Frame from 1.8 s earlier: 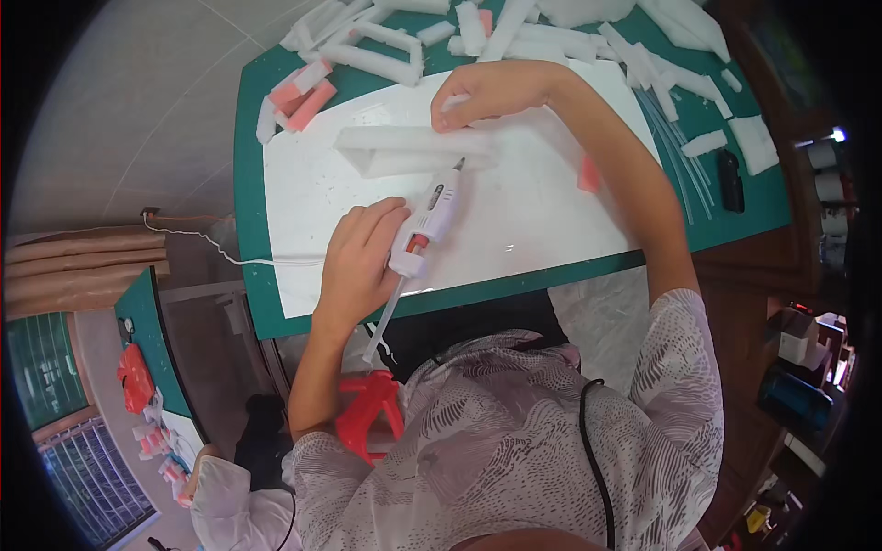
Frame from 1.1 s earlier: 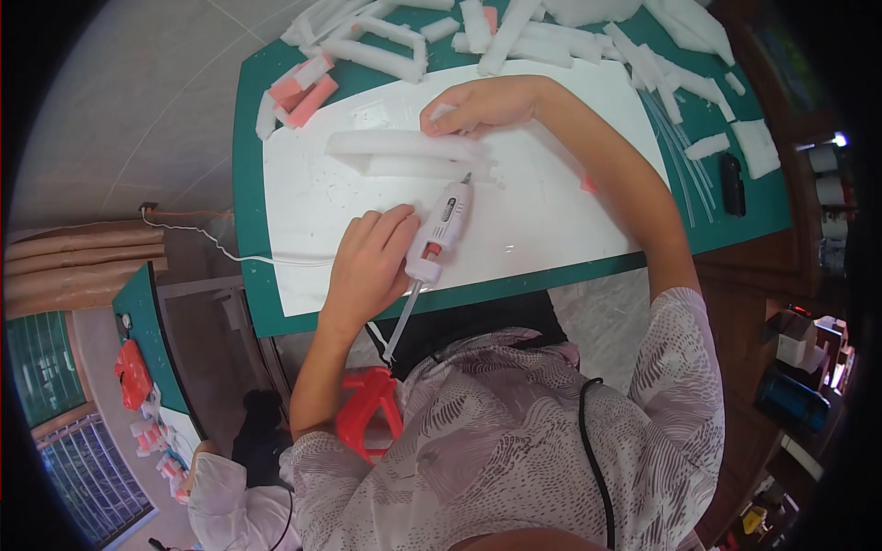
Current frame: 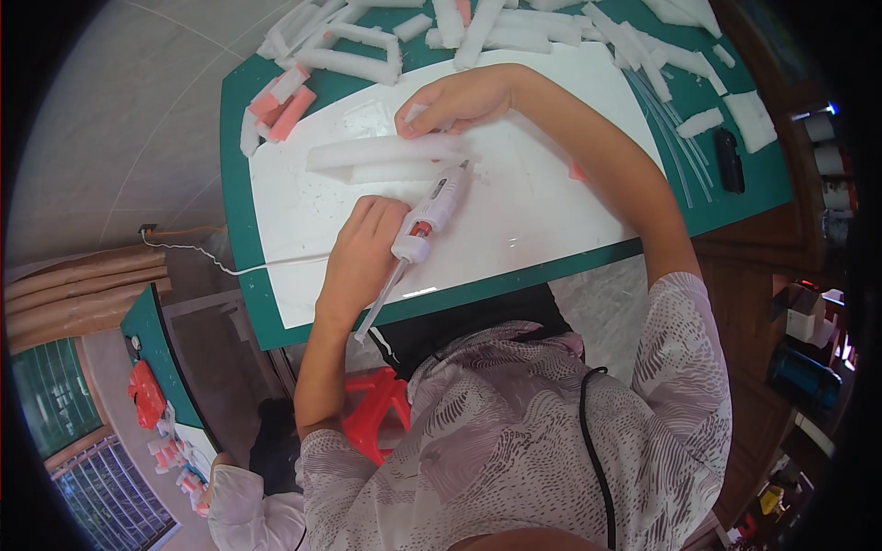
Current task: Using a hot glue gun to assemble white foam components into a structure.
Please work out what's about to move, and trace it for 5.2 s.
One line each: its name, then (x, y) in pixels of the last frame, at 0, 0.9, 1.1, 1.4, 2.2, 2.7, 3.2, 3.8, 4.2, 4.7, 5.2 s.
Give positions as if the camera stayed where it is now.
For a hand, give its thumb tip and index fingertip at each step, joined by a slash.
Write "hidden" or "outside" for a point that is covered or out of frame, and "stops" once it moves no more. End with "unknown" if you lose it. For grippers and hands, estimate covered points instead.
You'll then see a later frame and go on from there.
white hot glue gun: (429, 216) (425, 226) (423, 230) (418, 239) (396, 253) stops
short white foam piece: (416, 113) (415, 115) (414, 115) (415, 115) (418, 115) (415, 114) (418, 122) (479, 71) (512, 111) (496, 120) (504, 123)
left hand: (403, 242)/(407, 215) (400, 248)/(400, 230) (397, 255)/(399, 234) (390, 268)/(395, 238) (357, 285)/(375, 241) (350, 280)/(371, 243) (396, 187)/(392, 142) (386, 165)/(386, 138) (381, 160)/(380, 133) (386, 157)/(384, 131) (387, 157)/(387, 132)
right hand: (403, 138)/(394, 139) (402, 141)/(395, 143) (403, 141)/(395, 142) (401, 140)/(394, 141) (406, 145)/(400, 144) (402, 142)/(401, 144) (407, 149)/(404, 153) (469, 90)/(453, 75) (504, 139)/(489, 104) (493, 135)/(478, 114) (509, 144)/(497, 116)

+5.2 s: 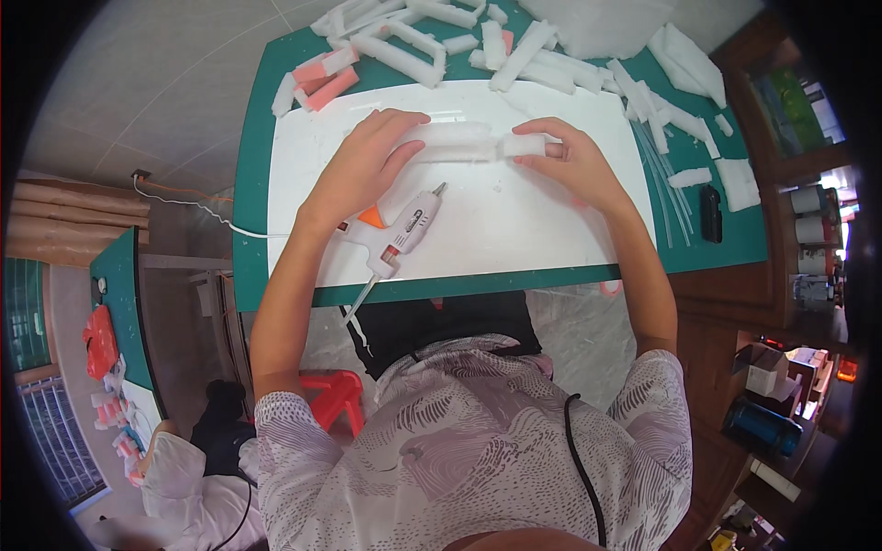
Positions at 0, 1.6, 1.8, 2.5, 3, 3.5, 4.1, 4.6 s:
short white foam piece: (524, 145) (509, 150) (509, 149) (504, 149) stops
left hand: (419, 147)/(424, 125) (425, 145)/(429, 124) (425, 145)/(429, 124) (423, 141)/(426, 122) (419, 142)/(423, 122) (415, 153)/(425, 124) (411, 143)/(419, 117) (344, 228)/(361, 203)
right hand: (524, 163)/(518, 138) (496, 165)/(494, 135) (495, 162)/(493, 137) (492, 163)/(492, 141) (491, 165)/(493, 141) (491, 163)/(498, 123) (493, 163)/(484, 125) (492, 165)/(481, 115)

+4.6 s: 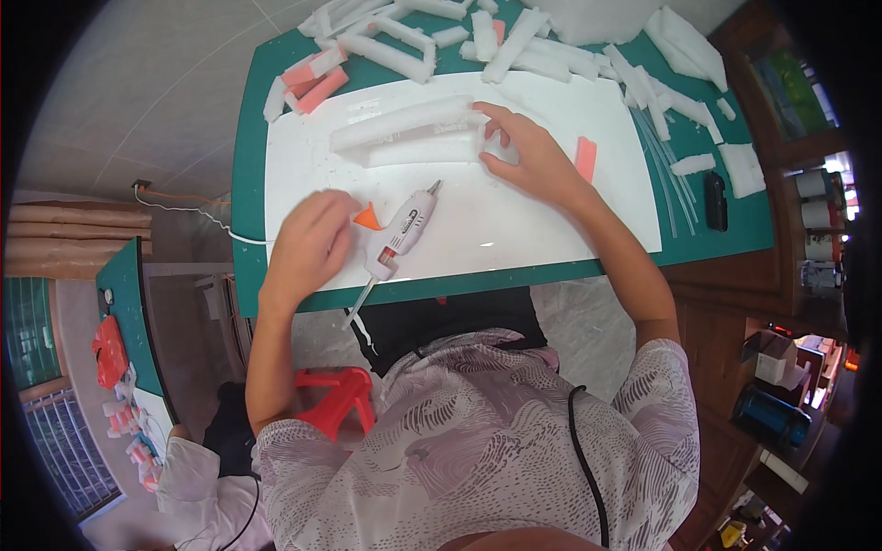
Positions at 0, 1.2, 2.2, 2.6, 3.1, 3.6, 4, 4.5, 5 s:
white hot glue gun: (401, 231) (404, 188) (418, 169) (418, 170) (418, 175) (418, 185) (399, 236) (395, 241) (395, 241)
long white foam frame: (409, 134) (409, 129) (404, 128) (406, 127) (406, 128) (406, 128) (409, 131) (413, 129) (440, 128)
left hand: (340, 231)/(354, 205) (388, 211)/(387, 182) (398, 196)/(397, 182) (397, 196)/(393, 186) (398, 201)/(391, 194) (396, 209)/(392, 196) (357, 256)/(376, 218) (339, 251)/(361, 215) (447, 139)/(451, 109)

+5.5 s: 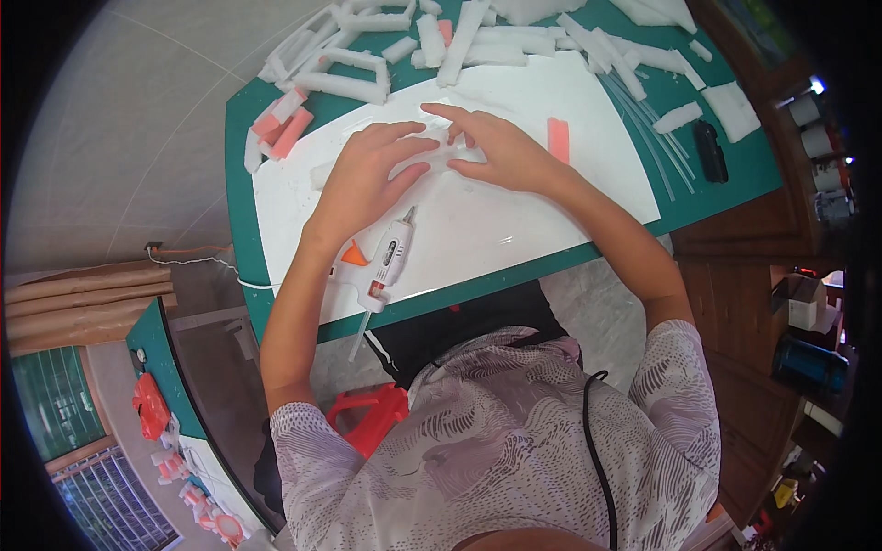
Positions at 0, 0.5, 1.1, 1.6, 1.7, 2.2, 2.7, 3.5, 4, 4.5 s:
long white foam frame: (411, 158) (411, 159) (383, 165) (386, 166) (388, 165) (385, 165) (388, 163) (393, 153) (393, 142) (396, 133)
short white foam piece: (463, 150) (463, 151) (463, 150) (467, 148) (470, 147) (462, 150) (458, 146) (456, 131) (459, 119) (466, 109)
left hand: (420, 169)/(432, 145) (417, 170)/(435, 144) (332, 207)/(316, 155) (301, 217)/(288, 187) (298, 236)/(291, 217) (323, 228)/(301, 180) (336, 200)/(314, 154) (327, 175)/(317, 143) (354, 204)/(313, 124) (354, 192)/(314, 116)
right hand: (454, 165)/(426, 110) (455, 166)/(427, 111) (466, 168)/(438, 111) (473, 164)/(443, 106) (474, 163)/(444, 105) (462, 169)/(436, 108) (454, 166)/(434, 105) (457, 142)/(448, 97) (464, 128)/(456, 88) (472, 113)/(464, 79)

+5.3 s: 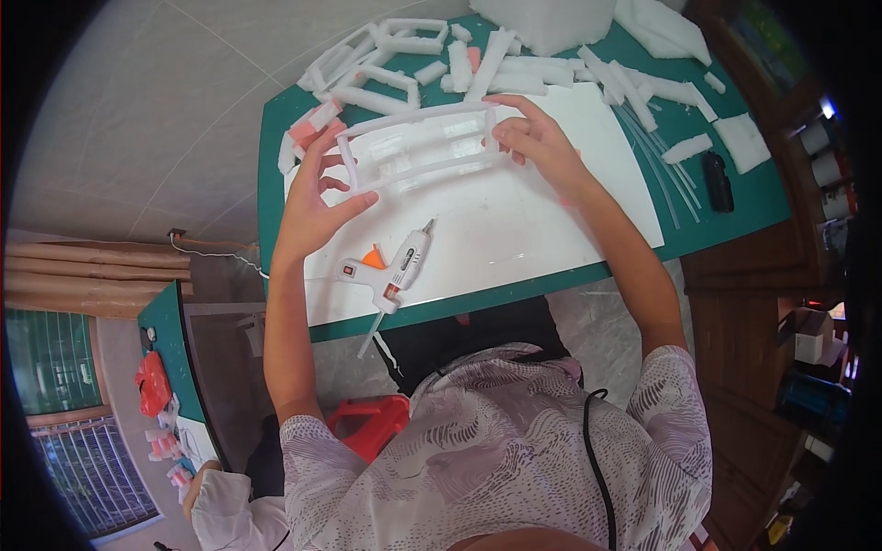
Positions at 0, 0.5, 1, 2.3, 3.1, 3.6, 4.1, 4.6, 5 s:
long white foam frame: (419, 147) (420, 149) (420, 155) (417, 164) (415, 168) (411, 165) (355, 136) (306, 127) (316, 124)
short white foam piece: (491, 129) (490, 131) (490, 138) (489, 146) (488, 151) (486, 148) (421, 113) (374, 91) (397, 86)
left hand: (374, 200)/(340, 127) (376, 202)/(343, 128) (372, 210)/(347, 136) (371, 218)/(350, 147) (371, 220)/(344, 142) (369, 220)/(344, 143) (329, 192)/(283, 141) (284, 177)/(228, 140) (299, 180)/(239, 134)
right hand: (495, 134)/(486, 105) (495, 136)/(489, 112) (494, 144)/(483, 115) (495, 155)/(480, 127) (494, 158)/(479, 130) (492, 158)/(476, 120) (493, 144)/(487, 106) (487, 155)/(481, 122) (447, 202)/(431, 185)

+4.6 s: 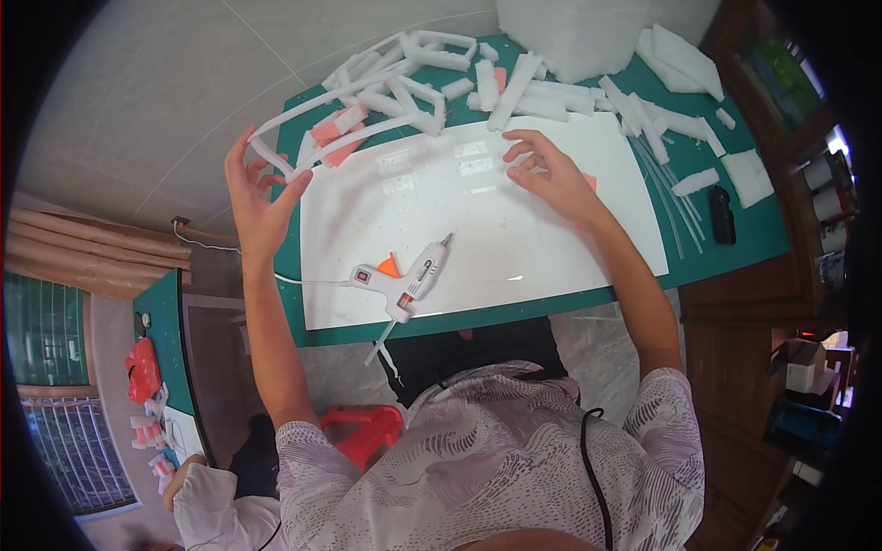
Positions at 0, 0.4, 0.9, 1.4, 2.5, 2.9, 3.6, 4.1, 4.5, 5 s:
white hot glue gun: (418, 280) (418, 280) (418, 280) (418, 280) (418, 280) (418, 280) (412, 283) (380, 264) (386, 265) (387, 264)
long white foam frame: (339, 128) (352, 126) (343, 128) (337, 131) (392, 59) (388, 71) (388, 71) hidden hidden hidden
short white foam piece: (405, 101) (430, 99) (428, 84) (422, 81) hidden hidden hidden hidden hidden hidden
left hand: (307, 176)/(253, 131) (323, 181)/(267, 126) (321, 188)/(266, 133) (318, 193)/(263, 140) (377, 85)/(338, 64) (414, 161)/(408, 157) (363, 305)/(369, 271) (343, 299)/(338, 273) (348, 300)/(341, 274) (354, 297)/(343, 271)
right hand: (508, 175)/(504, 143) (466, 218)/(451, 200) (487, 156)/(479, 167) (531, 131)/(511, 135) (560, 142)/(555, 128) (559, 146)/(555, 132) (545, 165)/(538, 153) (497, 242)/(481, 228) (505, 246)/(488, 233) (503, 245)/(488, 226)

